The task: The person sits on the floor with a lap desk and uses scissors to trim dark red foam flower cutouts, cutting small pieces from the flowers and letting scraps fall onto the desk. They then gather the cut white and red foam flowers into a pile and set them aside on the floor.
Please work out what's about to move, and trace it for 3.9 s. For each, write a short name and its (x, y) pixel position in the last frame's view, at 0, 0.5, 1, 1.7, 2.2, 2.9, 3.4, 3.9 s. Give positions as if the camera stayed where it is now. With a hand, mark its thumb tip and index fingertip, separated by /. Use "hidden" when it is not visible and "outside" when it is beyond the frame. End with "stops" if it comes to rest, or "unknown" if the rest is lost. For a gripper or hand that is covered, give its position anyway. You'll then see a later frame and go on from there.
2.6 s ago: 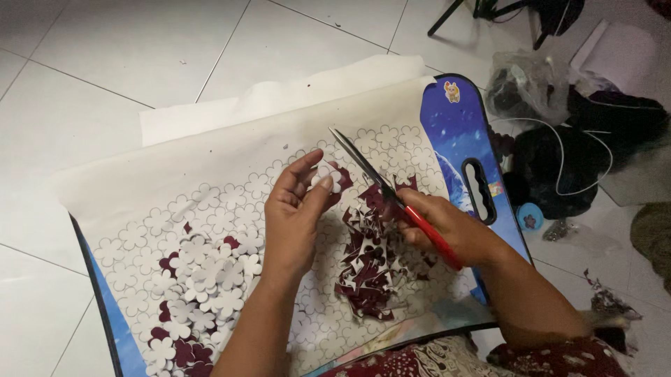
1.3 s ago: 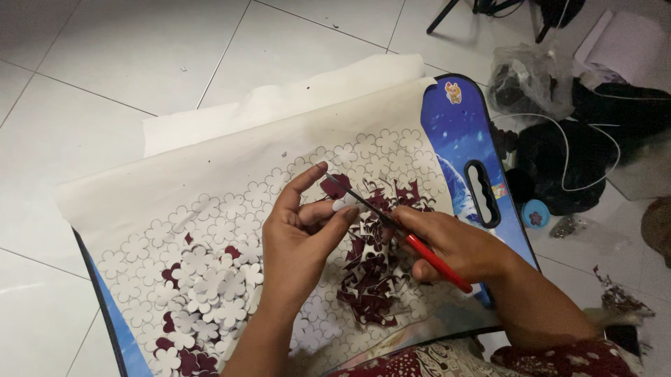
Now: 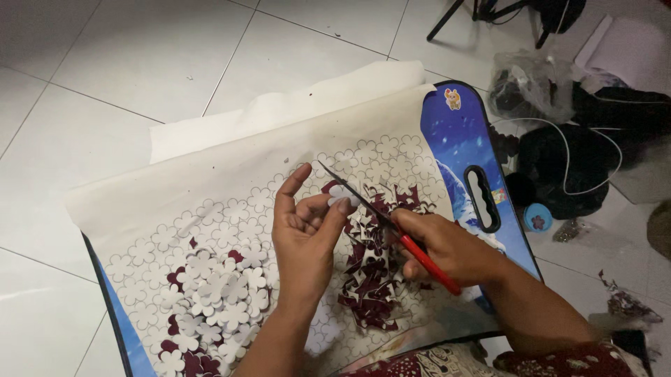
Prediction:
red-handled scissors: (390, 224) (463, 248) (440, 234) (432, 230) (424, 229) (420, 199) (407, 201) (406, 202)
white and dark red foam flower: (343, 198) (418, 222) (396, 205) (383, 205) (374, 209) (389, 179) (379, 183) (377, 183)
left hand: (346, 206)/(310, 167) (421, 231)/(374, 179) (396, 214)/(354, 167) (382, 214)/(341, 161) (369, 217)/(333, 162) (393, 192)/(377, 174) (383, 196)/(370, 180) (375, 192)/(363, 174)
right hand: (407, 271)/(394, 243) (510, 309)/(439, 247) (481, 290)/(420, 242) (476, 280)/(429, 244) (463, 277)/(431, 252) (466, 234)/(389, 199) (441, 238)/(387, 216) (439, 243)/(396, 225)

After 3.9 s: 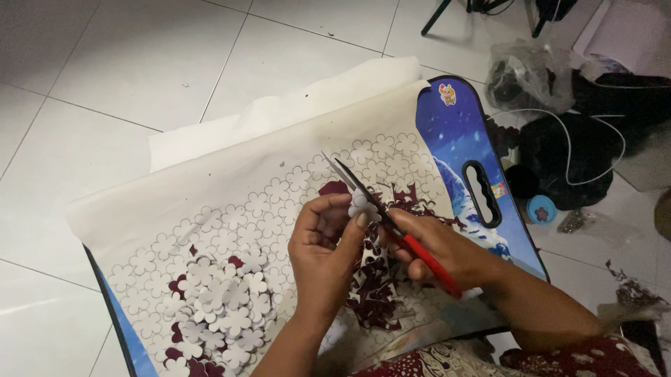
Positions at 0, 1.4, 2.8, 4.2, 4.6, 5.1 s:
red-handled scissors: (391, 226) (385, 218) (368, 212) (390, 213) (388, 214) (386, 209)
white and dark red foam flower: (363, 208) (356, 201) (315, 191) (329, 189) (338, 194) (339, 190)
left hand: (362, 217)/(349, 200) (346, 210)/(346, 193) (319, 193)/(293, 166) (328, 195)/(292, 158) (336, 200)/(303, 163) (335, 196)/(302, 157)
right hand: (418, 271)/(385, 244) (412, 254)/(380, 233) (385, 249)/(384, 238) (418, 254)/(406, 238) (413, 253)/(390, 232) (412, 246)/(397, 229)

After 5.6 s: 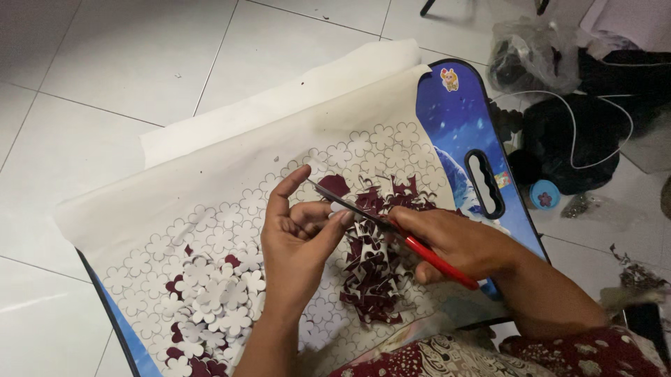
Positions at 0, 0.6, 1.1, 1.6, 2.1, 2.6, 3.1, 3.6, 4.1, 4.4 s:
red-handled scissors: (392, 227) (390, 223) (390, 225) (395, 225) (387, 225) (381, 223) (384, 223) (390, 215) (389, 207) (391, 181)
white and dark red foam flower: (344, 208) (336, 204) (334, 203) (355, 204) (356, 209) (349, 207) (357, 210) (356, 203) (345, 194) (330, 199)
left hand: (342, 215)/(306, 170) (332, 210)/(294, 163) (326, 207)/(286, 163) (357, 215)/(332, 189) (348, 212)/(347, 209) (343, 210)/(344, 209) (352, 216)/(344, 202) (355, 210)/(346, 195) (344, 202)/(341, 191) (327, 204)/(322, 185)
right hand: (419, 276)/(395, 240) (418, 267)/(409, 244) (418, 273)/(411, 245) (426, 270)/(384, 230) (421, 273)/(382, 244) (404, 268)/(383, 239) (407, 270)/(382, 234) (419, 254)/(386, 225) (412, 249)/(405, 227) (422, 194)/(397, 221)

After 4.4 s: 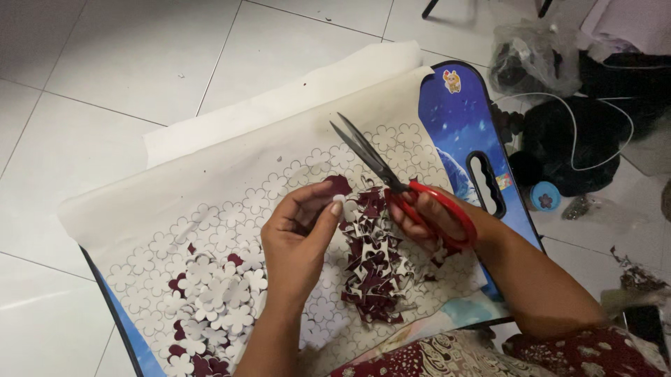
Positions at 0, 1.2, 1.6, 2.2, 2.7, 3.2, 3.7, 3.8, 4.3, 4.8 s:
red-handled scissors: (396, 185) (376, 284) (383, 264) (389, 234) (408, 224) (417, 238) (456, 346) outside outside outside
rough-cut dark red and white foam piece: (338, 185) (338, 185) (338, 185) (338, 185) (338, 185) (335, 216) (323, 267) (319, 267) (319, 292) (300, 300)
right hand: (426, 199)/(401, 224) (409, 293)/(391, 315) (400, 266)/(390, 291) (403, 240)/(395, 267) (423, 233)/(417, 264) (444, 257)/(436, 265) outside/(418, 341) outside/(389, 376) outside outside

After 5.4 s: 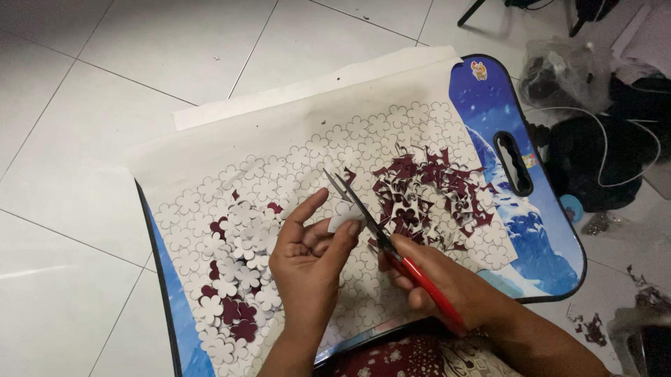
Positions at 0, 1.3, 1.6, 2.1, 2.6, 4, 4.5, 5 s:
red-handled scissors: (389, 247) (407, 252) (399, 246) (393, 241) (393, 245) (420, 251) stops
rough-cut dark red and white foam piece: (346, 217) (348, 219) (357, 225) (360, 228) (366, 229) (373, 238) (370, 235) (366, 230)
left hand: (351, 228)/(325, 194) (349, 225)/(331, 203) (366, 229)/(347, 206) (368, 229)/(360, 216) (373, 230)/(367, 224) (382, 238)/(374, 216) (377, 230)/(366, 208) (370, 223)/(363, 209)
right hand: (416, 287)/(381, 263) (436, 295)/(418, 279) (433, 291)/(382, 260) (434, 281)/(372, 256) (423, 289)/(374, 256) (464, 293)/(417, 277) (466, 296)/(436, 287) (456, 297)/(438, 286)

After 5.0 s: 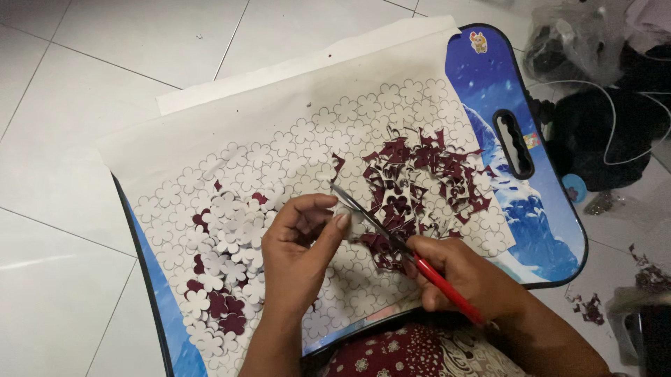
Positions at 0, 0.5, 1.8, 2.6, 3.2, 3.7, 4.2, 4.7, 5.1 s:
red-handled scissors: (402, 247) (399, 242) (388, 259) (386, 258) (391, 255) (392, 253) (386, 243) stops
rough-cut dark red and white foam piece: (349, 219) (341, 210) (342, 228) (338, 222) (350, 222) (351, 221) (350, 218) (361, 219) (362, 223)
left hand: (341, 217)/(335, 202) (343, 224)/(328, 189) (342, 237)/(342, 222) (336, 231)/(329, 213) (342, 227)/(335, 214) (344, 227)/(337, 212) (354, 227)/(350, 217) (361, 232)/(357, 223) (364, 235)/(355, 235)
right hand: (429, 298)/(417, 280) (427, 288)/(388, 258) (412, 313)/(381, 267) (411, 310)/(397, 284) (414, 306)/(389, 260) (415, 303)/(390, 264) (416, 286)/(374, 259) (416, 286)/(372, 249) (403, 293)/(370, 247)

